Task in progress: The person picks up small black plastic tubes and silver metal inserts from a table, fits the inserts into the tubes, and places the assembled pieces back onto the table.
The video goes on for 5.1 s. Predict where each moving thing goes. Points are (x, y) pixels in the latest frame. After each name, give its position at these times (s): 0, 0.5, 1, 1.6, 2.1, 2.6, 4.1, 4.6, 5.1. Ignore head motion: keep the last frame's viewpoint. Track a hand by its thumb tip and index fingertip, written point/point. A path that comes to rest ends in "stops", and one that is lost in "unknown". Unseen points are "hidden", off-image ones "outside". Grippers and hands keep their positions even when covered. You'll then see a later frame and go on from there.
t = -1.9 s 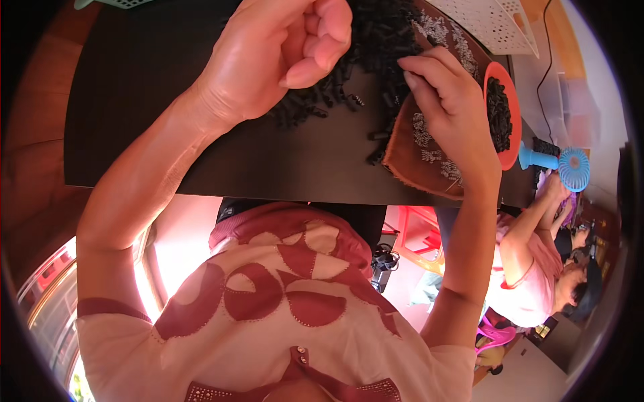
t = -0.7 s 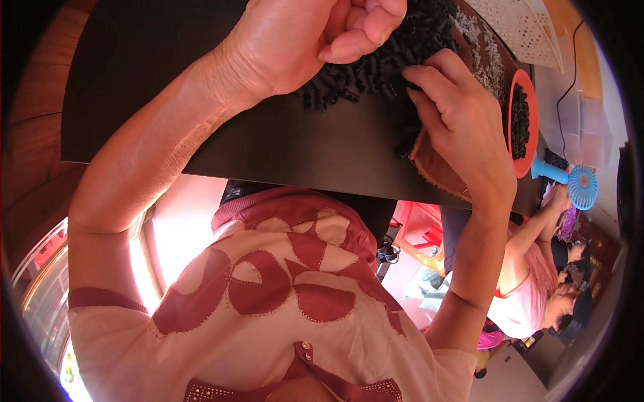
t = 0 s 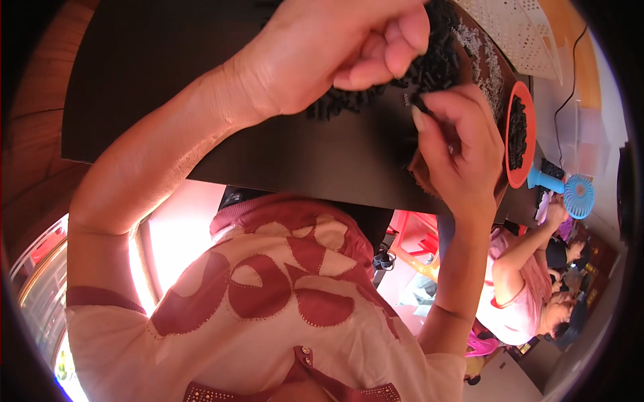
black plastic tube with spring: (418, 103) (443, 110) (431, 51) (437, 35) (422, 52) (423, 43) (417, 43) (413, 23) (433, 53)
left hand: outside/(407, 14) (456, 75)/(425, 118) outside/(436, 46) outside/(433, 38) (418, 16)/(418, 57) (416, 19)/(425, 60) (413, 2)/(422, 45) outside/(411, 37) (424, 18)/(428, 61)
right hand: (419, 111)/(428, 100) (439, 112)/(454, 99) (428, 105)/(429, 94) (432, 92)/(427, 75) (450, 71)/(445, 38) (443, 51)/(433, 32) (431, 30)/(429, 55) (398, 81)/(408, 74) (455, 93)/(455, 79)

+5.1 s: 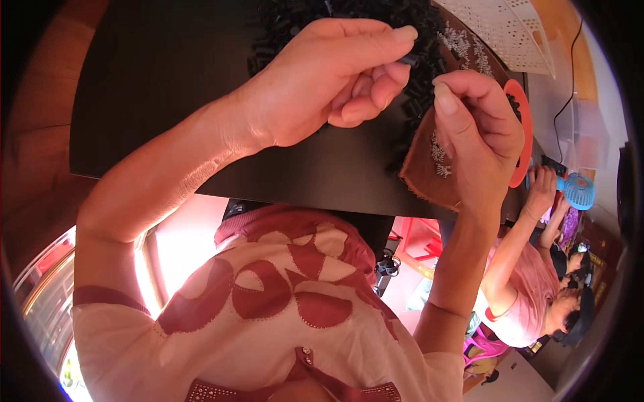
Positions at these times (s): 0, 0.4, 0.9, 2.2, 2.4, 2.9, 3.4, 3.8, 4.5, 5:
black plastic tube with spring: (409, 60) (420, 87) (419, 93) (419, 126) (422, 118) (424, 119) (423, 130) (421, 137) (421, 149) (420, 170)
small black plastic cap: hidden (437, 95) (434, 105) (425, 130) (426, 125) (428, 133) (431, 141) (424, 146) hidden hidden
left hand: (404, 27)/(411, 68) (412, 50)/(409, 91) (423, 58)/(416, 97) (418, 104)/(411, 115) (433, 82)/(417, 115) (436, 75)/(414, 124) (431, 89)/(409, 134) (437, 109)/(410, 135) (439, 113)/(407, 147) (438, 135)/(400, 166)
right hand: (441, 96)/(440, 83) (451, 99)/(456, 91) (451, 107)/(458, 107) (441, 135)/(444, 133) (433, 135)/(438, 132) (403, 141)/(436, 91) (419, 149)/(435, 132) (424, 145)/(435, 120) (397, 158)/(427, 112) (394, 170)/(425, 152)

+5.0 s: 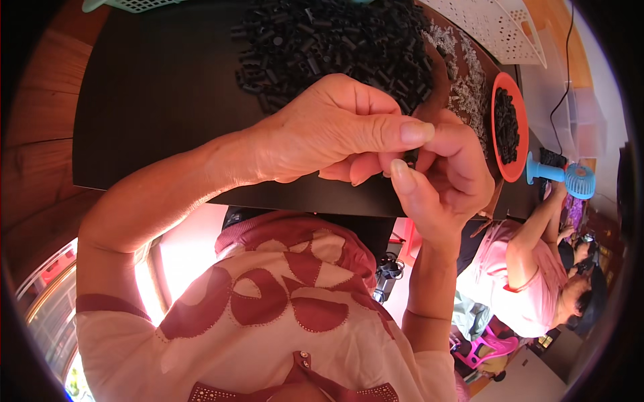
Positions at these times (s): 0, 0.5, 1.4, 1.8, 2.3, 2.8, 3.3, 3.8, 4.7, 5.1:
black plastic tube with spring: (410, 157) (490, 139) hidden hidden hidden hidden hidden hidden hidden hidden
black plastic tube: hidden hidden hidden hidden hidden hidden (408, 105) (373, 45) (372, 72) (394, 93)
left hand: (423, 121)/(391, 155) (416, 88)/(380, 148) outside/(341, 32) outside/(362, 42) outside/(408, 46) (382, 34)/(380, 97) (397, 83)/(391, 116) (358, 24)/(372, 63) (363, 42)/(376, 67) (382, 58)/(382, 86)
right hand: (385, 159)/(414, 139) (474, 141)/(489, 127) (386, 87)/(385, 76) (397, 98)/(398, 90) (417, 90)/(414, 80) (395, 92)/(403, 85) (407, 113)/(418, 94) (437, 84)/(441, 68) (470, 155)/(470, 149) (461, 145)/(462, 138)

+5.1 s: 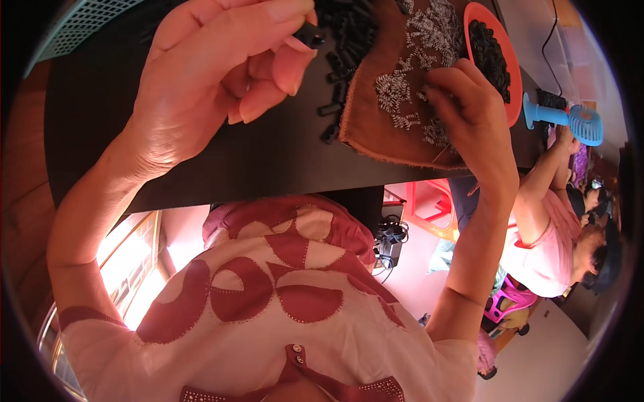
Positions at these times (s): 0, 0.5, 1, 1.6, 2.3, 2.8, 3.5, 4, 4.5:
black plastic tube: (309, 36) (325, 60) (330, 39) (326, 39) (302, 3) outside outside outside (337, 52)
silver metal spring: (423, 95) (400, 78) (352, 47) hidden hidden hidden hidden hidden hidden
left hand: outside/(295, 33) (292, 23)/(311, 55) (311, 10)/(338, 49) (307, 10)/(331, 48) outside outside outside/(283, 7) outside/(289, 0) (313, 21)/(332, 57)
right hand: (439, 90)/(438, 80) (421, 77)/(426, 75) (363, 37)/(371, 45) (350, 43)/(354, 46) (371, 51)/(368, 43) (325, 38)/(317, 27) (335, 45)/(329, 31) (335, 43)/(333, 33) (394, 66)/(402, 52)

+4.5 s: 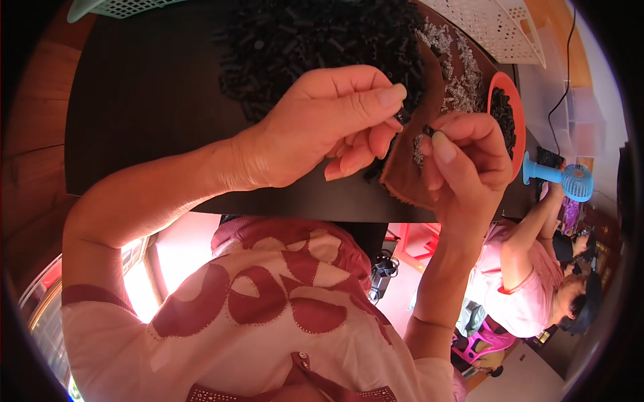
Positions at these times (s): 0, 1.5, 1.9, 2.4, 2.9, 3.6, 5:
black plastic tube: (401, 117) (400, 128) (401, 131) (400, 140) (407, 144) (414, 143) (401, 158)
small black plastic cap: (428, 131) (404, 134) (406, 137) (408, 143) (410, 149) (419, 149) hidden
left hand: (390, 86)/(395, 118) (400, 97)/(390, 129) (401, 97)/(394, 131) (407, 112)/(395, 144) (411, 112)/(396, 146) (414, 112)/(398, 147) (414, 126)/(389, 154)
right hand: (440, 137)/(447, 127) (401, 139)/(414, 144) (409, 148)/(421, 147) (403, 154)/(416, 153) (407, 157)/(417, 159) (419, 155)/(423, 155) (378, 160)/(400, 134)

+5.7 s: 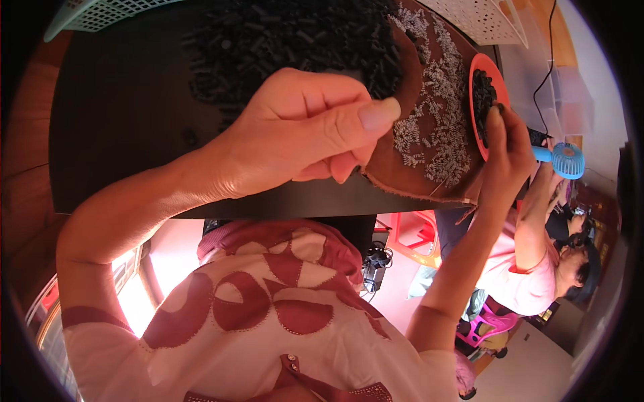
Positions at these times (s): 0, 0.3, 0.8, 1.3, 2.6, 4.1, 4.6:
black plastic tube: (190, 138) hidden hidden hidden (367, 114) (375, 102) (377, 97)
left hand: (384, 105)/(353, 156) outside/(339, 62) outside outside (373, 79)/(372, 116) (361, 69)/(371, 103) (360, 62)/(367, 99)
right hand: (495, 109)/(498, 103) (493, 106)/(496, 103) (310, 121)/(306, 105) (202, 135)/(209, 136) (431, 128)/(447, 107) (408, 111)/(406, 99) (380, 106)/(390, 97)

